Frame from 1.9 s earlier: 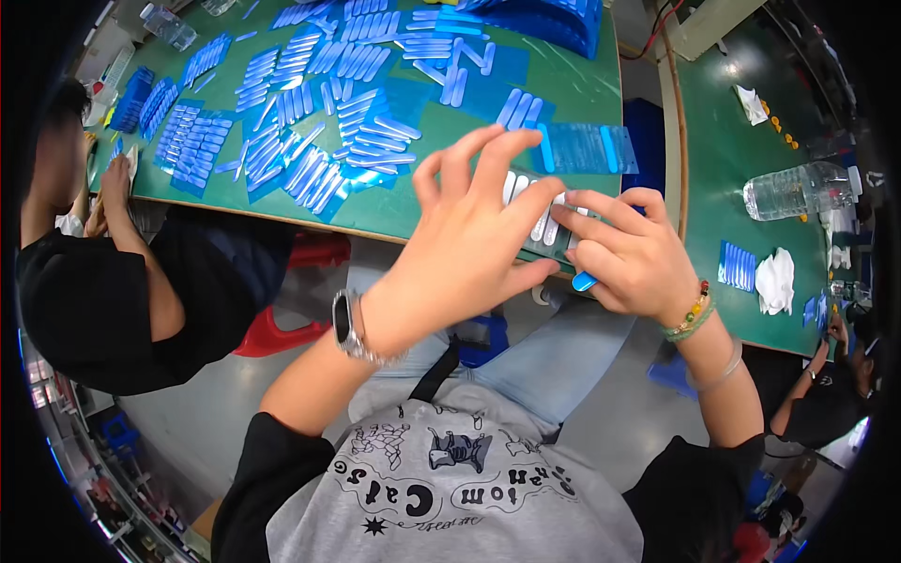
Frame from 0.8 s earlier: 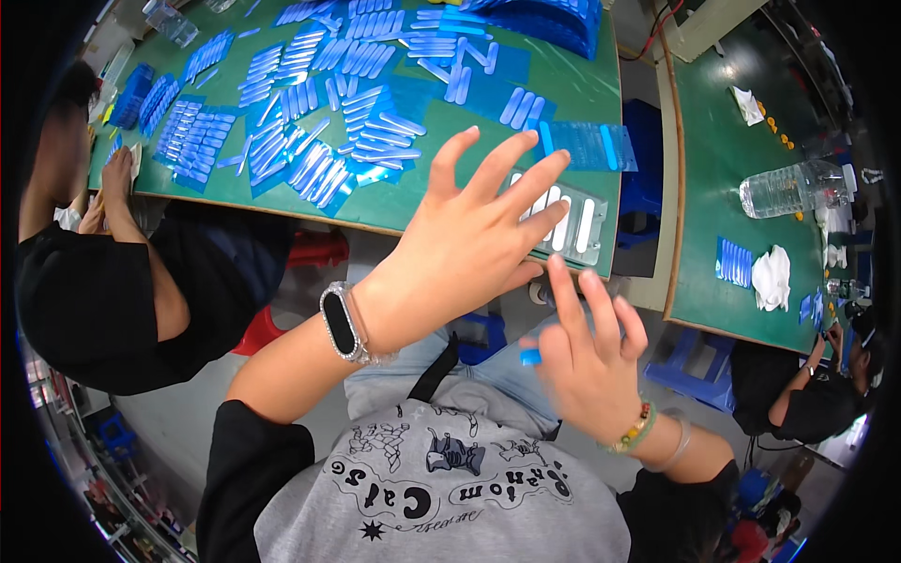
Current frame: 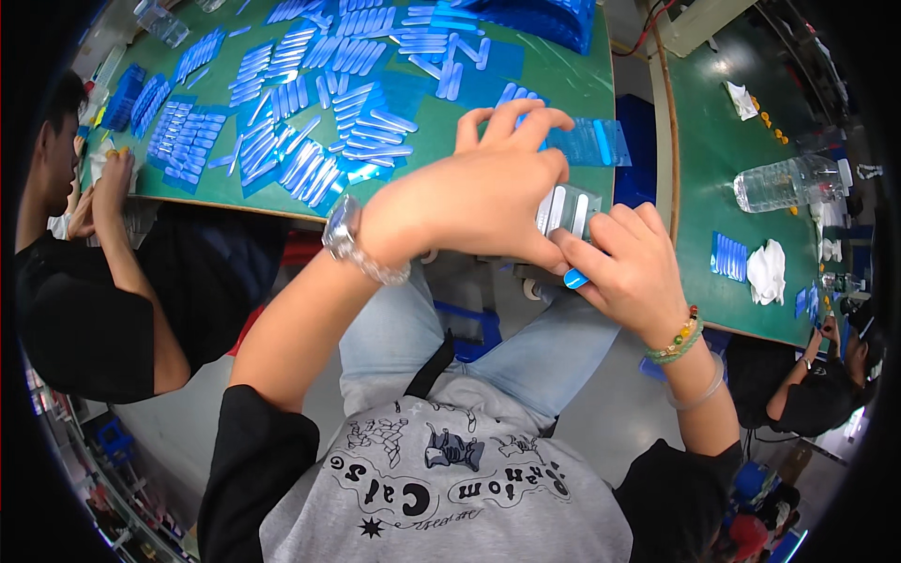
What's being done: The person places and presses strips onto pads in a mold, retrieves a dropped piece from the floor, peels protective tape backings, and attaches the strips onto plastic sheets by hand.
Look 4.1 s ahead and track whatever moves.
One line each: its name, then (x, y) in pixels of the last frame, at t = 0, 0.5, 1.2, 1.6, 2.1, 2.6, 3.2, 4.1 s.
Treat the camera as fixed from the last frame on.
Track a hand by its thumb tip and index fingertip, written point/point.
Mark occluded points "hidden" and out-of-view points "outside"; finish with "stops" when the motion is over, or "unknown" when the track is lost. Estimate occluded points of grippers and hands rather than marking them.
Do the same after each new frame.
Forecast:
blue plastic film sheet: (591, 142) (587, 141) (551, 170) (520, 183) (531, 194) (540, 195) (538, 195) (562, 193)
small blue scraper tool: (574, 279) (582, 296) (687, 186) (669, 201) (666, 225) (663, 227) (653, 226) (626, 237)
left hand: (546, 247)/(553, 175) (542, 161)/(532, 114) (465, 158)/(478, 103) (436, 210)/(478, 181) (472, 204)/(475, 195) (470, 204)/(474, 195) (468, 207)/(472, 201) (470, 205)/(476, 195)
right hand: (576, 269)/(568, 243) (574, 259)/(582, 258) (623, 185)/(668, 197) (605, 203)/(651, 215) (611, 224)/(649, 235) (611, 220)/(650, 233) (602, 226)/(615, 222) (595, 252)/(606, 244)

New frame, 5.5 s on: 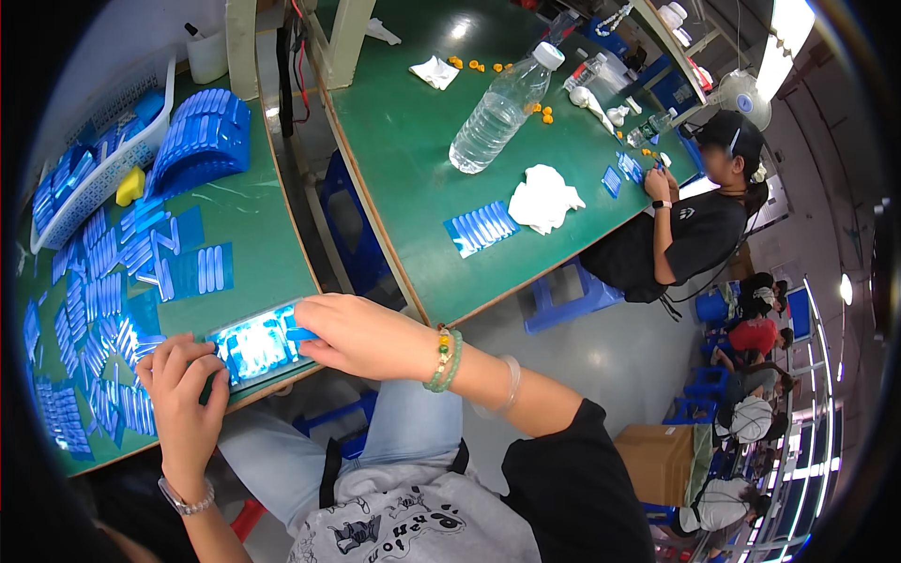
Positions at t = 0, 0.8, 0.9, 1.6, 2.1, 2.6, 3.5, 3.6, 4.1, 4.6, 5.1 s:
blue plastic film sheet: (259, 345) (263, 340) (253, 351) (238, 358) (249, 354) (246, 345) (260, 344) (269, 340) (271, 344) (259, 338) (274, 343)
small blue scraper tool: hidden hidden (251, 318) hidden hidden hidden hidden hidden (276, 305) hidden hidden
left hand: (218, 377)/(213, 370) (233, 371)/(225, 359) (233, 372)/(224, 365) (232, 375)/(228, 371) (238, 379)/(238, 365) (244, 366)/(236, 364) (255, 362)/(242, 348) (256, 362)/(247, 347) (259, 361)/(250, 345) (256, 362)/(251, 349) (260, 366)/(265, 351)
right hand: (306, 350)/(316, 331) (290, 310)/(284, 300) (260, 321)/(246, 308) (246, 354)/(249, 346) (245, 326)/(248, 318) (267, 362)/(267, 356) (263, 322)/(266, 316) (263, 310)/(266, 304) (262, 313)/(269, 303) (281, 358)/(287, 349) (272, 314)/(277, 305)

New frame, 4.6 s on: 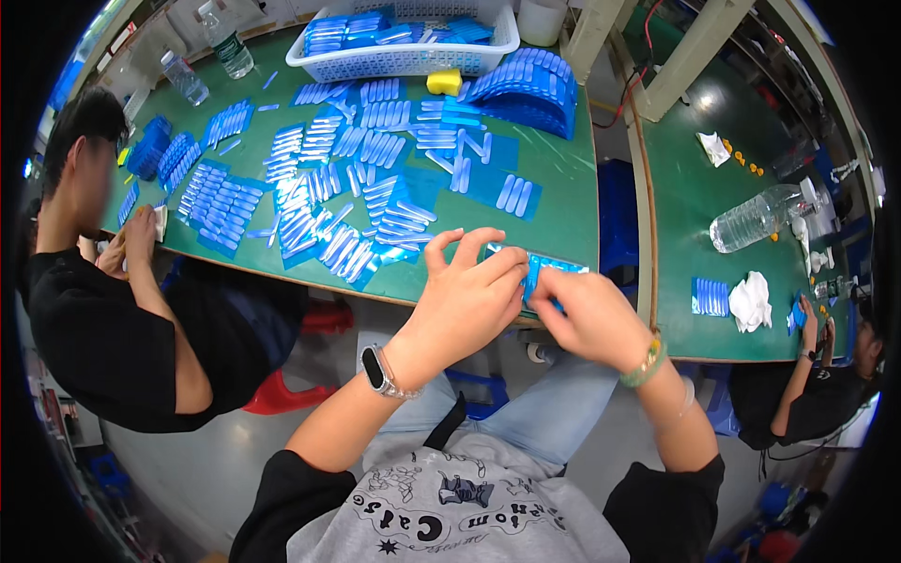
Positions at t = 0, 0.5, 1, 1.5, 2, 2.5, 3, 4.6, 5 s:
blue plastic film sheet: (535, 272) (545, 283) (545, 282) (555, 280) (555, 280) hidden hidden (533, 301) (541, 301)
small blue scraper tool: hidden hidden hidden (597, 266) hidden hidden hidden (613, 312) (592, 299)
left hand: (514, 288)/(522, 275) (516, 293)/(532, 284) (517, 297)/(536, 288) (523, 298)/(543, 289) (524, 302)/(548, 292) unknown
right hand: (543, 299)/(551, 295) (557, 260)/(565, 257) (562, 287)/(569, 285) (578, 264)/(586, 262) (578, 271)/(582, 268) (576, 307)/(586, 306) (583, 284)/(593, 281) (585, 297)/(592, 306) (581, 279)/(578, 291)

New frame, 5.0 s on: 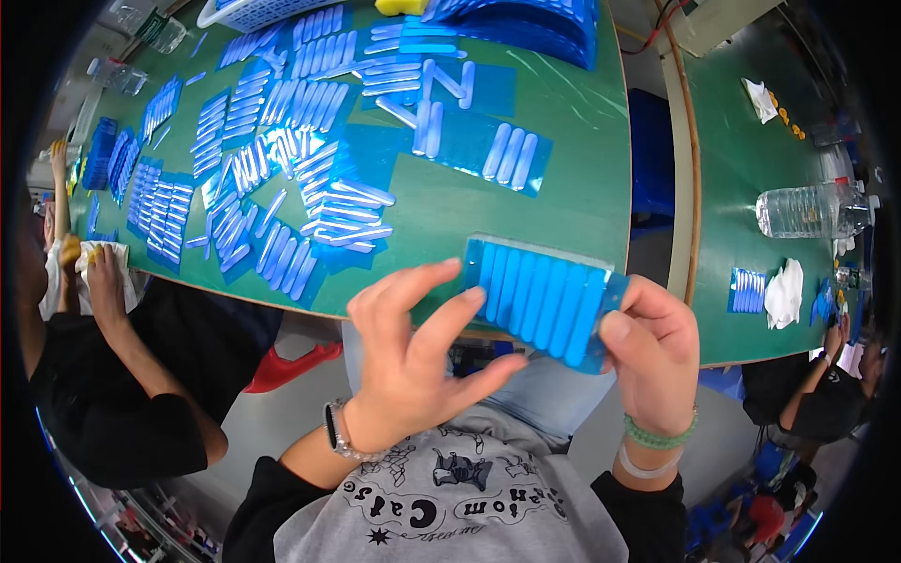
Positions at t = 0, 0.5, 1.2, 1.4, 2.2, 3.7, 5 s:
blue plastic film sheet: (542, 303) (425, 260) (442, 342) (471, 330) (449, 191) stops
small blue scraper tool: (610, 318) (554, 306) (572, 327) (576, 331) hidden hidden hidden
left hand: (476, 328)/(481, 289) (387, 286)/(394, 272) (373, 338)/(385, 345) (414, 338)/(395, 355) (462, 371)/(474, 373) (490, 277)/(485, 272) (492, 277)/(491, 270)
right hand: (599, 314)/(593, 328) (540, 307)/(528, 291) (516, 346)/(527, 354) (536, 328)/(552, 337) (629, 391)/(619, 383) (543, 495)/(550, 488) (536, 480)/(529, 485)

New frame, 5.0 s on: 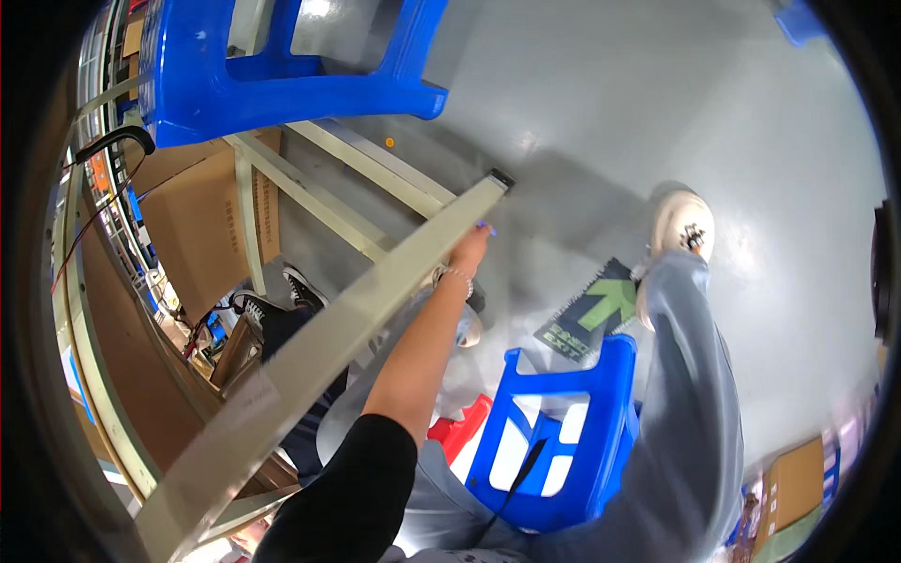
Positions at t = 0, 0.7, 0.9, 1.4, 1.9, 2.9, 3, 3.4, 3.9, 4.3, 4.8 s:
white and blue oblong pad: (484, 227) hidden outside outside outside outside outside outside outside outside outside

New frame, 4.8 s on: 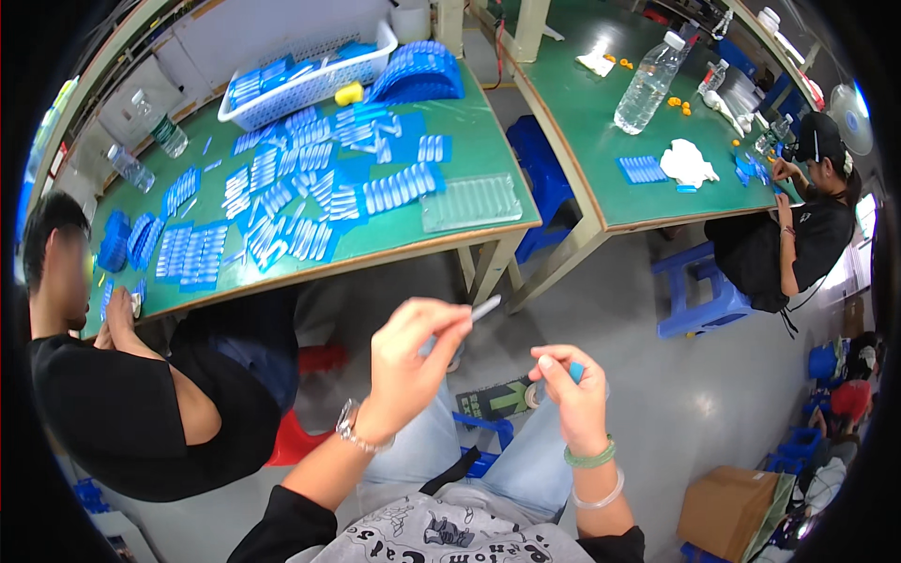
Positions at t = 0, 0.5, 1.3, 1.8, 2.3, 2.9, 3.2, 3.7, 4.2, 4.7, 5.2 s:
small blue scraper tool: (576, 372) (601, 405) (658, 332) (690, 278) (694, 189) (609, 228) (564, 216) (535, 215) (539, 220) (512, 228) (512, 216)
white and blue oblong pad: (481, 310) (478, 219) (472, 122) stops
turquoise strip with tape backing: (686, 189) (686, 189) (686, 189) (686, 189) (673, 197) (531, 255) (499, 253) (492, 235) (481, 236) (484, 246) (454, 229)
left hand: (464, 326)/(464, 312) (472, 134)/(480, 122) (493, 388)/(500, 381) (435, 428)/(442, 421) (482, 349)/(492, 331) (511, 269)/(505, 244) (488, 267)/(479, 237) (474, 247)/(469, 229) (465, 244)/(462, 222) (479, 259)/(485, 233) (418, 224)/(430, 210)
right hand: (541, 362)/(532, 355) (584, 395)/(579, 395) (589, 410)/(581, 410) (669, 261)/(678, 272) (679, 191)/(677, 191) (576, 239)/(560, 230) (533, 228)/(526, 234) (515, 219)/(507, 239) (503, 233)/(503, 236) (482, 237)/(485, 240) (483, 229)/(485, 231)

